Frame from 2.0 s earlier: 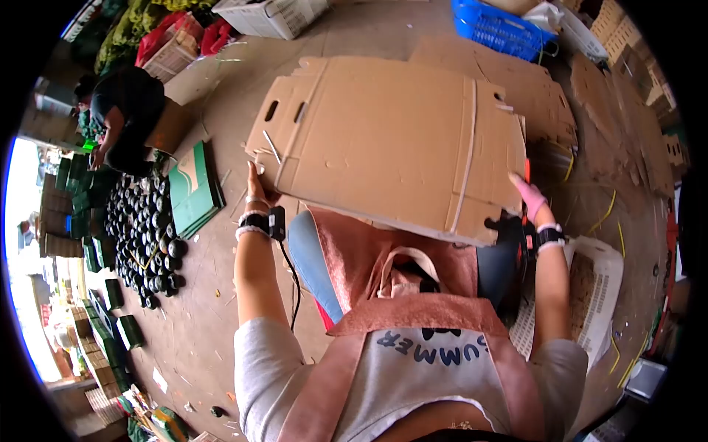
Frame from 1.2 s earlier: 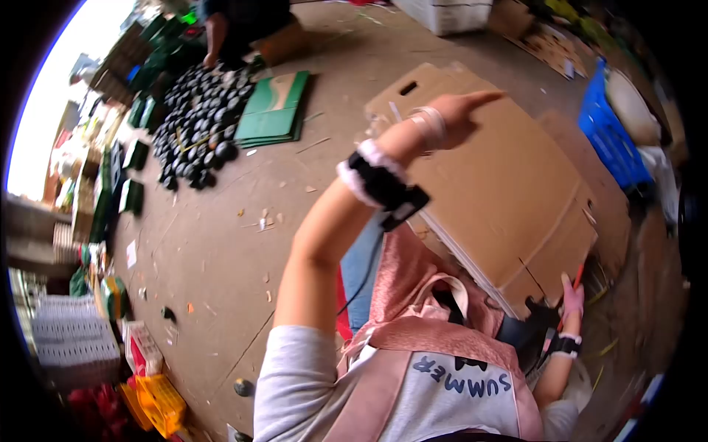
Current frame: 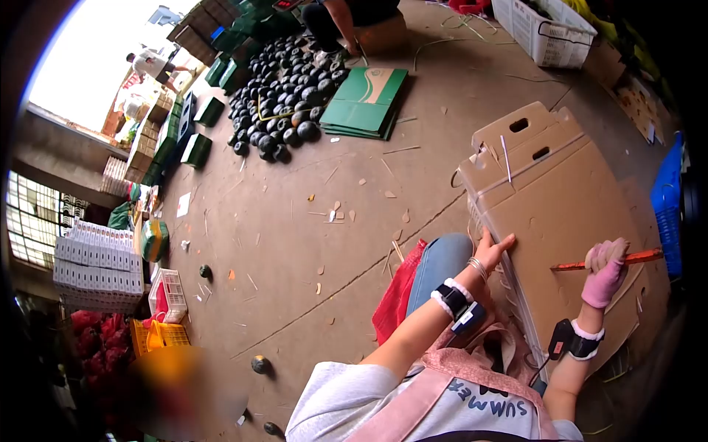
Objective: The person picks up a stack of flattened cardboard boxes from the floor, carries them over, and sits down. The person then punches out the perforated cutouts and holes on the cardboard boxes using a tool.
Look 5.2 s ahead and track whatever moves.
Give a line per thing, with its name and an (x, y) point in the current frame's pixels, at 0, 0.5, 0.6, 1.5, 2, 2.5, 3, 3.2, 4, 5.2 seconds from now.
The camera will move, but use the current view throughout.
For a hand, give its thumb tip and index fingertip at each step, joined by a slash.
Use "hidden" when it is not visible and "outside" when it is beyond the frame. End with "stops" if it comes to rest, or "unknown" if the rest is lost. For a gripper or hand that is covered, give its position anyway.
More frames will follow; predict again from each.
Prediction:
orange pointed metal chisel: (607, 261) (602, 248) (599, 246) (620, 279) hidden (613, 288) (607, 270) (619, 258) (587, 220) (575, 210)
right hand: (625, 241)/(609, 259) (611, 244)/(607, 225) (605, 238)/(607, 222) (628, 258)/(616, 279) unknown

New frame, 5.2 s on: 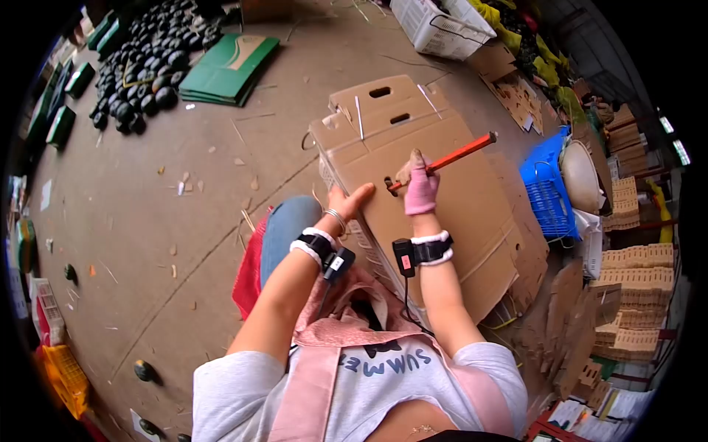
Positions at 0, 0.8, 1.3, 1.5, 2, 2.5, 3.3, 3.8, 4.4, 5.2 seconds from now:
strapped stack of flattened brown cardboard boxes: (420, 193) (418, 200) (419, 197) (419, 195) (418, 195) (429, 206) (423, 198) stops
orange pointed metal chisel: (440, 164) (531, 144) (493, 162) (516, 174) (537, 234) (580, 264) (490, 261) (483, 255) (489, 264) (487, 273)
left hand: (367, 184)/(351, 182) (373, 191)/(343, 189) (371, 188)/(345, 185) (370, 187)/(349, 187) (389, 224)/(365, 228) (403, 243)/(381, 244) (399, 243)/(385, 238) (395, 244)/(381, 240) (394, 237)/(378, 233) (391, 236)/(380, 231)
right hand: (418, 149)/(414, 173) (560, 106)/(544, 141) (514, 131)/(497, 157) (536, 148)/(513, 176) (564, 209)/(542, 242) (602, 260)/(578, 274) (497, 240)/(480, 261) (520, 262)/(503, 276) (473, 248)/(460, 267) (487, 262)/(472, 277)

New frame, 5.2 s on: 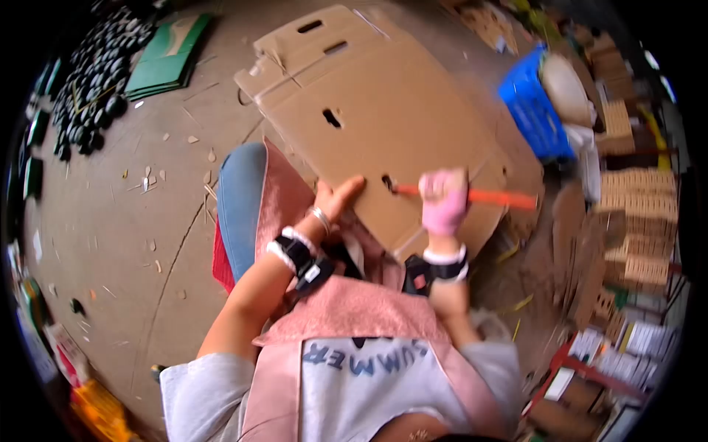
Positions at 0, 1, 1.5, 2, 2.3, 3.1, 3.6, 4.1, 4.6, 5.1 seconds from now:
strapped stack of flattened brown cardboard boxes: (376, 124) (391, 132) (395, 123) (391, 125) (388, 127) stops
orange pointed metal chisel: (462, 194) (484, 198) (430, 155) (459, 188) (464, 223) (486, 230) (522, 230) (537, 211) (460, 204) (541, 214)
left hand: (348, 173)/(338, 171) (325, 171)/(325, 183) (347, 152)/(350, 162) (352, 151)/(340, 164) (350, 155)/(342, 162) (349, 154)/(334, 165) (348, 156)/(331, 168) (346, 155)/(333, 168) (349, 149)/(343, 166) (344, 150)/(332, 162)
right hand: (459, 180)/(445, 203) (478, 174)/(458, 203) (402, 150)/(403, 168) (456, 167)/(446, 191) (482, 207)/(460, 232) (510, 214)/(474, 230) (542, 231)/(516, 247) (560, 190)/(529, 220) (455, 180)/(433, 200) (569, 213)/(533, 229)

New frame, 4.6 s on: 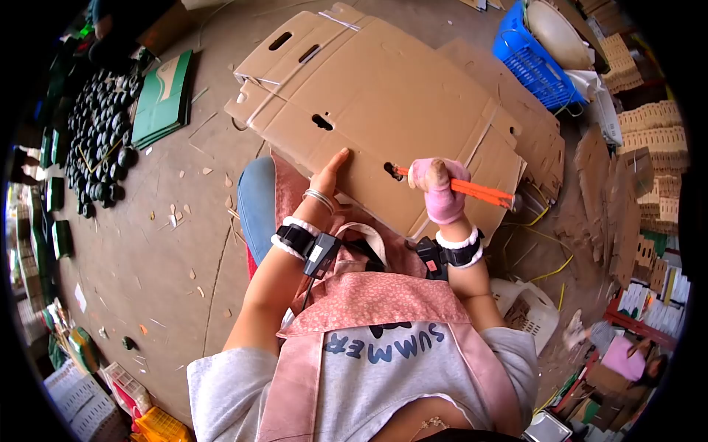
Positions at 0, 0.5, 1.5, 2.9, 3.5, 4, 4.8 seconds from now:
strapped stack of flattened brown cardboard boxes: (376, 119) (378, 120) (396, 125) (367, 126) stops
orange pointed metal chisel: (454, 185) (529, 183) (493, 240) (439, 186) (437, 187) (438, 181) (519, 208)
left hand: (345, 150)/(346, 166) (342, 151)/(337, 164) (241, 90)/(246, 99) (358, 205)/(365, 146) (356, 198)/(365, 146) (355, 173)/(366, 147) (353, 170)/(364, 145)
right hand: (439, 162)/(428, 185) (560, 177)/(526, 201) (500, 219)/(488, 217) (432, 165)/(428, 191) (420, 164)/(425, 189) (403, 168)/(411, 188) (507, 180)/(484, 204)

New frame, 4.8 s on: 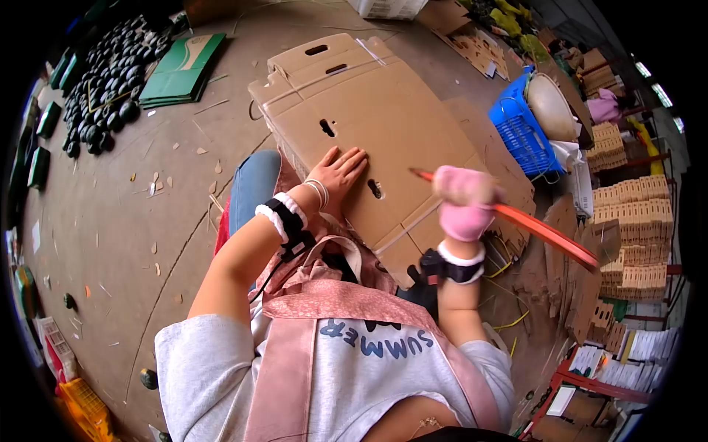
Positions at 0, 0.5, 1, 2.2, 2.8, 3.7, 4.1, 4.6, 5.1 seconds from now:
strapped stack of flattened brown cardboard boxes: (374, 144) (377, 142) (397, 143) (379, 140) (389, 144) (389, 144) (389, 144) (389, 144) (392, 152)
orange pointed metal chisel: (503, 210) (435, 195) (397, 245) (501, 184) (405, 168) hidden hidden (427, 158) (516, 279)
left hand: (350, 179)/(366, 160) (348, 179)/(362, 156) (350, 184)/(374, 166) (341, 203)/(367, 152) (418, 172)/(412, 174) (441, 158)/(451, 133) (441, 170)/(442, 162) (449, 159)/(450, 129) (350, 223)/(387, 200)
right hand: (497, 184)/(474, 208) (409, 171)/(403, 189) (370, 274)/(389, 278) (526, 173)/(504, 204) (491, 162)/(486, 104) (395, 112)/(406, 108) (405, 125)/(414, 135) (421, 150)/(412, 150) (540, 277)/(519, 292)

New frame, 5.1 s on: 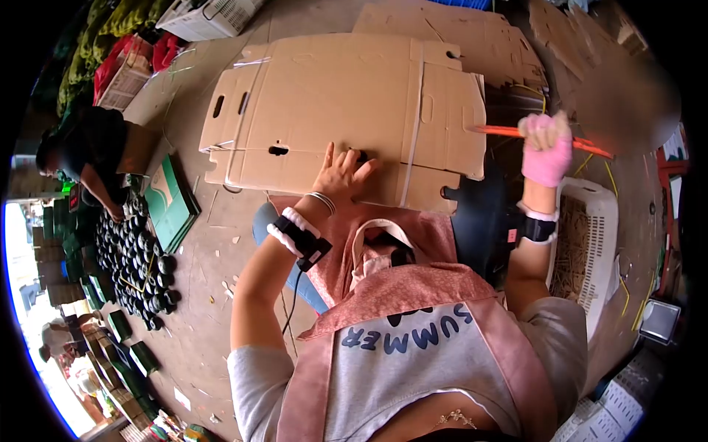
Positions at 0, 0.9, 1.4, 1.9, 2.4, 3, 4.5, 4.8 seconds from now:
strapped stack of flattened brown cardboard boxes: (345, 116) (345, 113) (338, 120) (340, 115) (342, 122) (348, 120) (318, 132) (315, 136)
orange pointed metal chisel: (542, 136) (499, 151) (498, 158) (487, 178) (486, 181) (443, 226) (359, 137) (327, 107)
left hand: (365, 203)/(375, 160) (357, 194)/(373, 151) (238, 180)/(234, 192) (209, 157)/(220, 158) (198, 174)/(213, 176) (431, 214)/(443, 197) (355, 191)/(297, 171) (352, 193)/(295, 173)
right hand: (565, 114)/(556, 147) (476, 133)/(491, 144) (481, 127)/(485, 141) (480, 131)/(467, 144) (473, 141)/(470, 161) (438, 229)/(447, 206) (340, 121)/(360, 144) (357, 39)/(387, 92)

